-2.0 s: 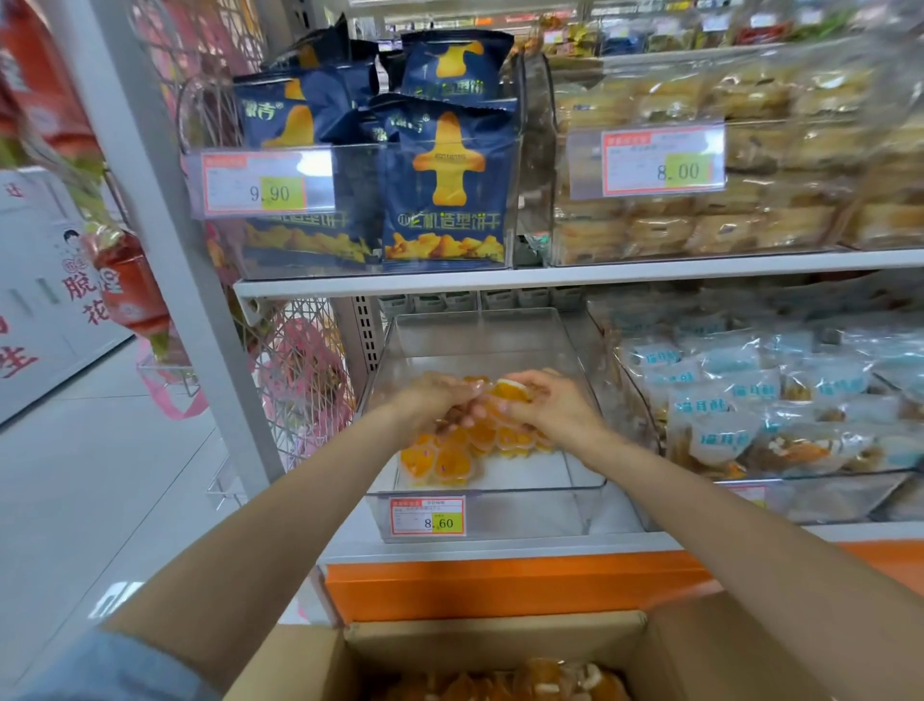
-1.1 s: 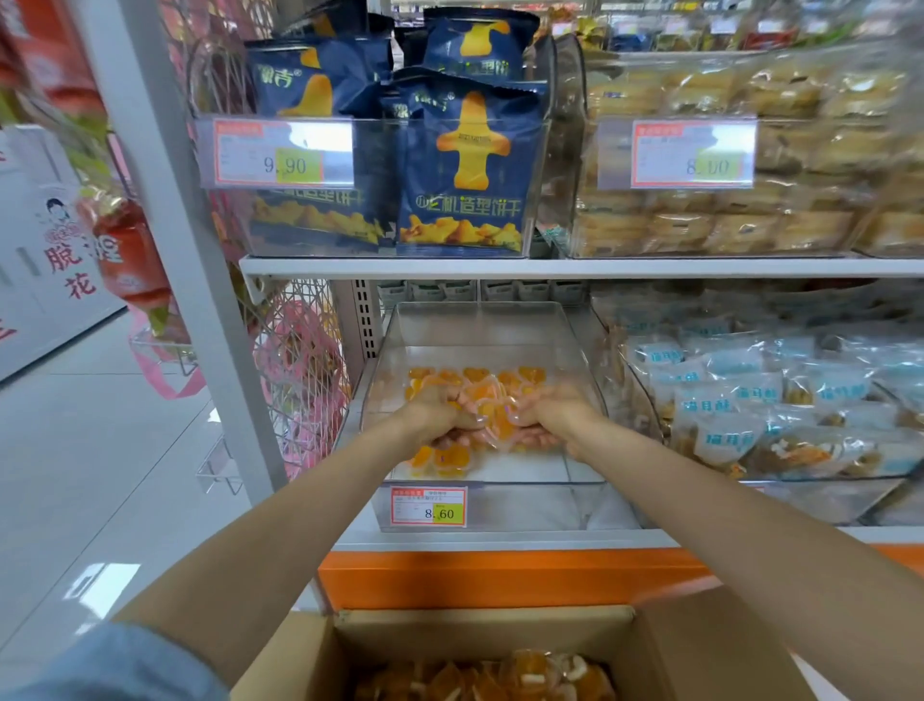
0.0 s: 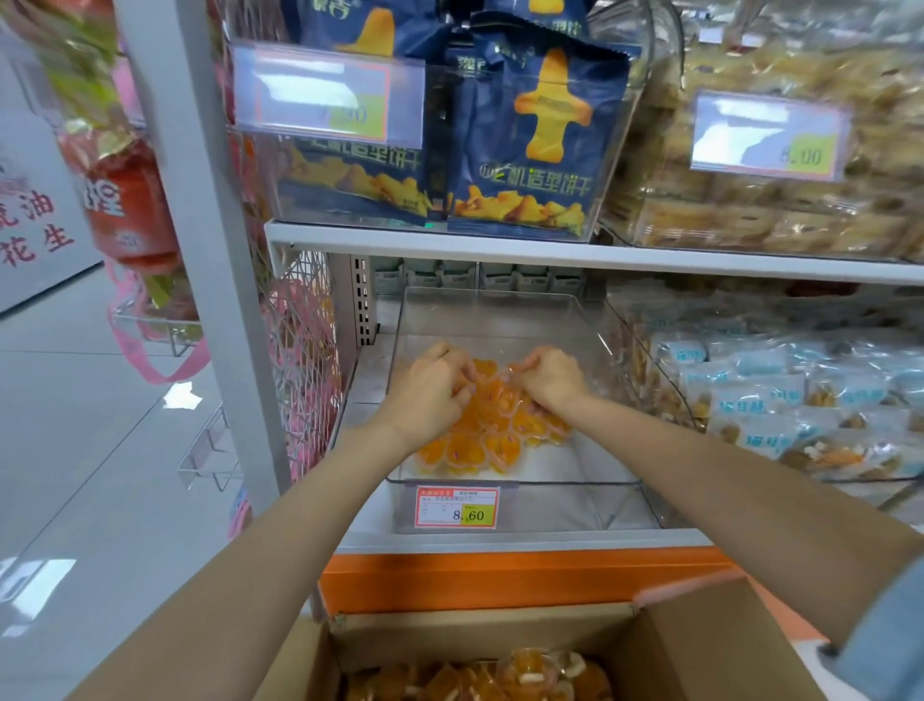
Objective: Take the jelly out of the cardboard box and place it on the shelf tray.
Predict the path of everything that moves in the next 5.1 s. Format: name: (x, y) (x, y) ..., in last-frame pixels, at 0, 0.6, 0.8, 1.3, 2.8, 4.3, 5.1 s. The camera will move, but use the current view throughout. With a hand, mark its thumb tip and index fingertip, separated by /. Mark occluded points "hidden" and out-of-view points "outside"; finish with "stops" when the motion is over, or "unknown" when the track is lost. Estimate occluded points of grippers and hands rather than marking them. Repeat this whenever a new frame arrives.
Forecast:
orange heart jelly cup: (502, 395) (536, 410) (537, 424) (527, 454) hidden hidden hidden
orange heart jelly cup: hidden hidden hidden (458, 400) (537, 384) (567, 442) (543, 449)
left hand: (471, 382)/(474, 379) (513, 406)/(505, 405) (514, 428)/(513, 429) (528, 442)/(516, 441) (552, 411)/(544, 377) (477, 379)/(470, 360) (537, 472)/(524, 433)
right hand: (500, 371)/(516, 378) (544, 390)/(542, 386) (554, 386)/(549, 384) (603, 392)/(604, 392) (537, 404)/(547, 381) (574, 456)/(550, 421) (570, 449)/(556, 425)

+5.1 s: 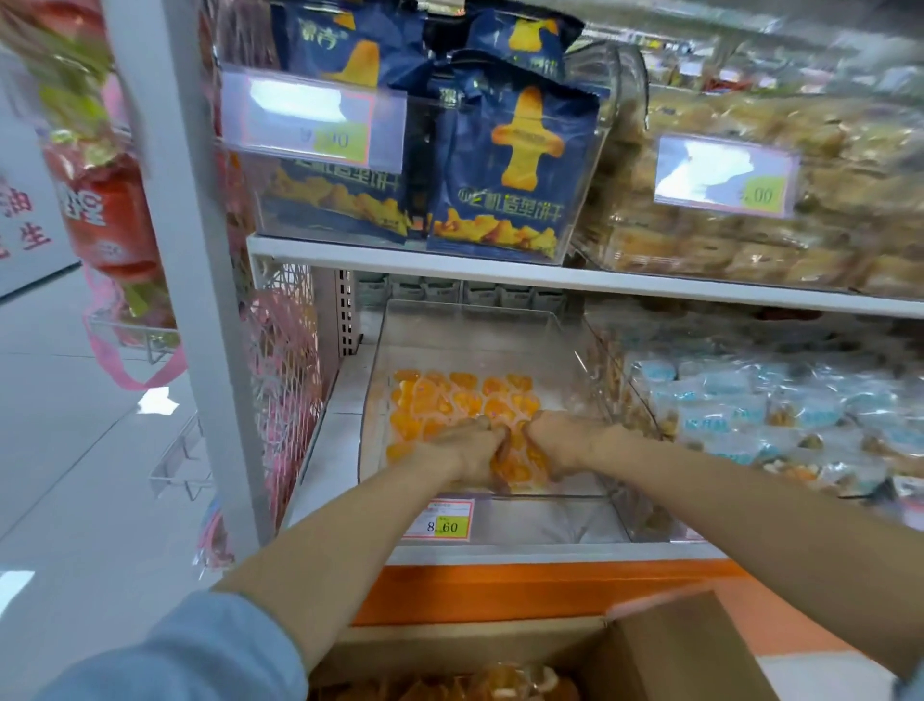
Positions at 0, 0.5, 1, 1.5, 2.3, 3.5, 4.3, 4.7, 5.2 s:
orange heart jelly cup: (424, 396) (424, 396) (418, 391) (496, 402) (548, 485) (556, 492) (554, 500) stops
left hand: (512, 485)/(500, 446) (502, 474)/(498, 443) (397, 401)/(399, 388) (490, 402)/(477, 384) (516, 478)/(530, 477) (549, 516)/(569, 485) (494, 573)/(500, 558) outside/(482, 690) outside/(479, 683)
right hand: (545, 463)/(532, 439) (544, 463)/(537, 446) (436, 403)/(414, 385) (510, 384)/(509, 374) (583, 390)/(576, 388) (584, 387)/(572, 389) (569, 589)/(558, 585) outside/(492, 682) outside/(481, 686)

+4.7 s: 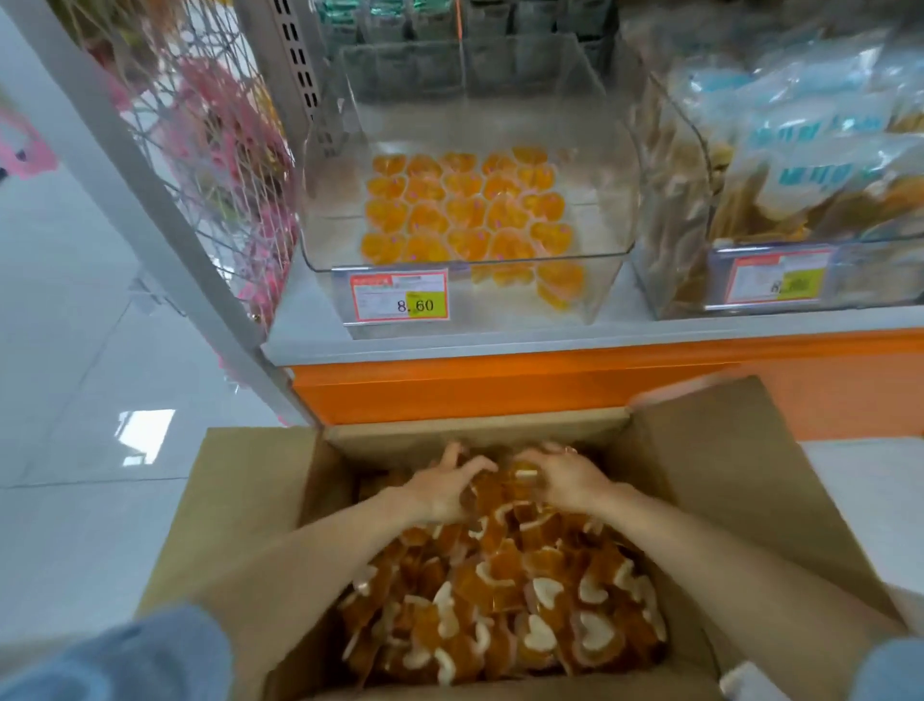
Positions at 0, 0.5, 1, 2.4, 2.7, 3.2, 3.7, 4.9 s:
handful of orange jelly cups: (498, 489) (508, 492) (506, 501) (460, 187) (454, 187) hidden hidden hidden
orange heart jelly cup: hidden hidden hidden hidden hidden (471, 125) (464, 137) (518, 282)
left hand: (484, 516)/(497, 468) (496, 511)/(502, 466) (498, 519)/(499, 484) (455, 223)/(442, 165) (428, 128)/(415, 113) (479, 155)/(462, 95) (490, 166)/(457, 80) (387, 149)/(393, 134)
right hand: (519, 494)/(509, 463) (515, 493)/(503, 468) (511, 499)/(510, 490) (465, 209)/(473, 166) (483, 171)/(476, 97) (507, 134)/(491, 34) (464, 159)/(465, 112) (522, 254)/(513, 254)

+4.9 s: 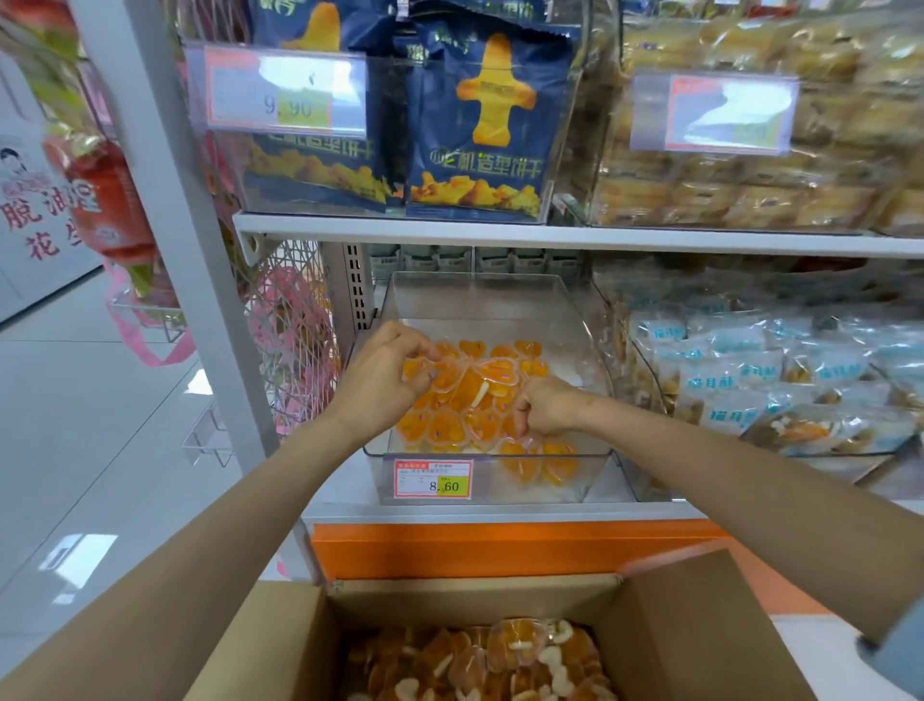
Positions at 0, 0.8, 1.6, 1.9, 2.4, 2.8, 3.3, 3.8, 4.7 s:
orange heart jelly cup: (497, 373) (501, 409) (512, 418) (518, 465) (527, 472) stops
orange heart jelly cup: hidden hidden hidden (500, 373) (501, 371) (506, 379) (486, 411) (487, 439) hidden
left hand: (432, 366)/(437, 355) (488, 406)/(479, 391) (486, 420)/(492, 409) (499, 458)/(499, 436) (512, 438)/(495, 439) (450, 377)/(444, 373) (468, 408)/(462, 397) (464, 384)/(451, 386) (477, 384)/(481, 350)
right hand: (525, 436)/(517, 434) (520, 398)/(514, 391) (529, 414)/(540, 417) (523, 388)/(525, 394) (512, 363)/(502, 353) (523, 377)/(525, 377) (479, 393)/(479, 381) (500, 434)/(494, 427) (493, 414)/(497, 403)

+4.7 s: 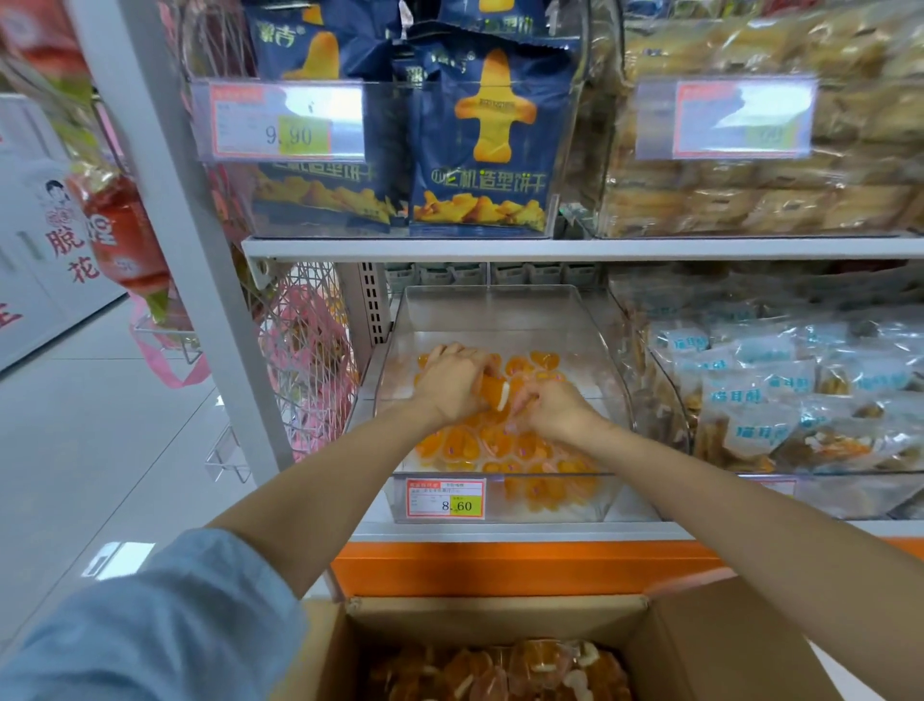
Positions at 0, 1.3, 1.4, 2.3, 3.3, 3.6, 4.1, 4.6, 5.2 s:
orange heart jelly cup: (494, 392) (480, 387) (474, 400) (465, 465) (457, 469) (457, 469) hidden hidden hidden
orange heart jelly cup: hidden hidden hidden (449, 388) (438, 393) (451, 356) (430, 433) (425, 465) hidden
left hand: (492, 399)/(495, 364) (465, 382)/(467, 376) (460, 395)/(459, 388) (424, 396)/(424, 376) (416, 372)/(416, 345) (440, 360)/(434, 355) (397, 339)/(400, 324) (398, 360)/(403, 346) (433, 386)/(445, 373)
right hand: (508, 429)/(512, 418) (478, 380)/(473, 374) (476, 391)/(479, 387) (462, 468)/(475, 444) (451, 393)/(454, 372) (466, 362)/(446, 345) (455, 423)/(450, 413) (431, 460)/(447, 439) (453, 400)/(466, 400)

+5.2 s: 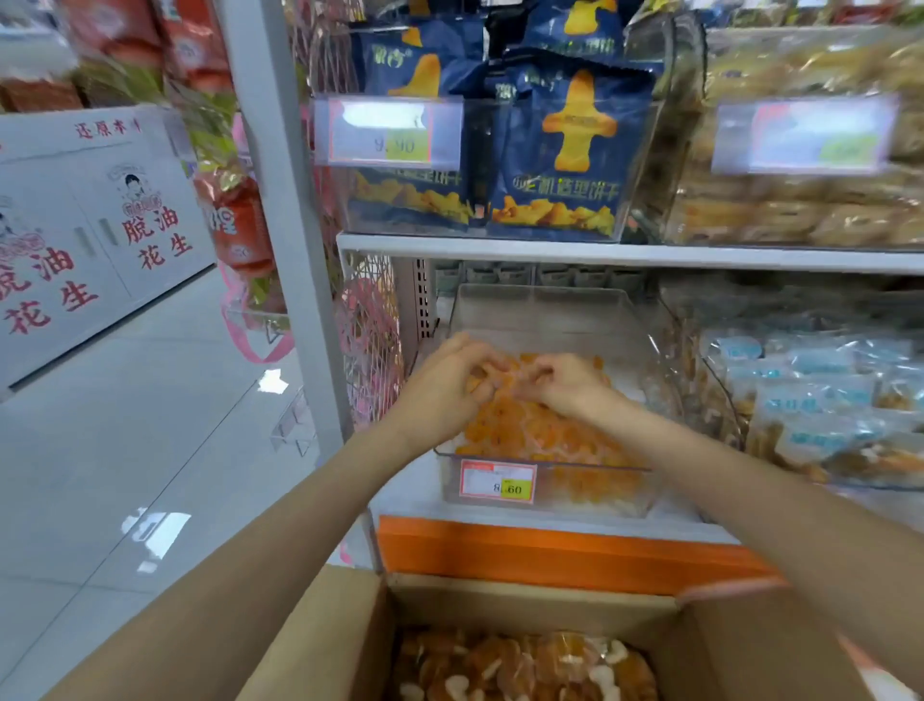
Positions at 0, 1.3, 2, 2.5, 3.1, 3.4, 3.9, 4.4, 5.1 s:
handful of orange jelly cups: hidden outside (526, 639) (518, 415) (523, 417) stops
orange heart jelly cup: hidden outside (625, 651) (579, 415) (565, 439) stops
orange heart jelly cup: hidden hidden (664, 651) (626, 501) (598, 387) (573, 348) (488, 348) (474, 340) (474, 337)
left hand: (493, 377)/(504, 366) outside (534, 673)/(580, 606) (530, 433)/(550, 384) (544, 424)/(541, 372) (475, 358)/(468, 322) (452, 392)/(449, 356) (449, 386)/(449, 360) (460, 387)/(456, 347)
right hand: (506, 393)/(520, 393) outside (639, 690)/(597, 630) (573, 439)/(582, 411) (590, 411)/(572, 386) (568, 357)/(563, 336) (493, 340)/(499, 337) (490, 337)/(497, 343) (512, 387)/(514, 376)

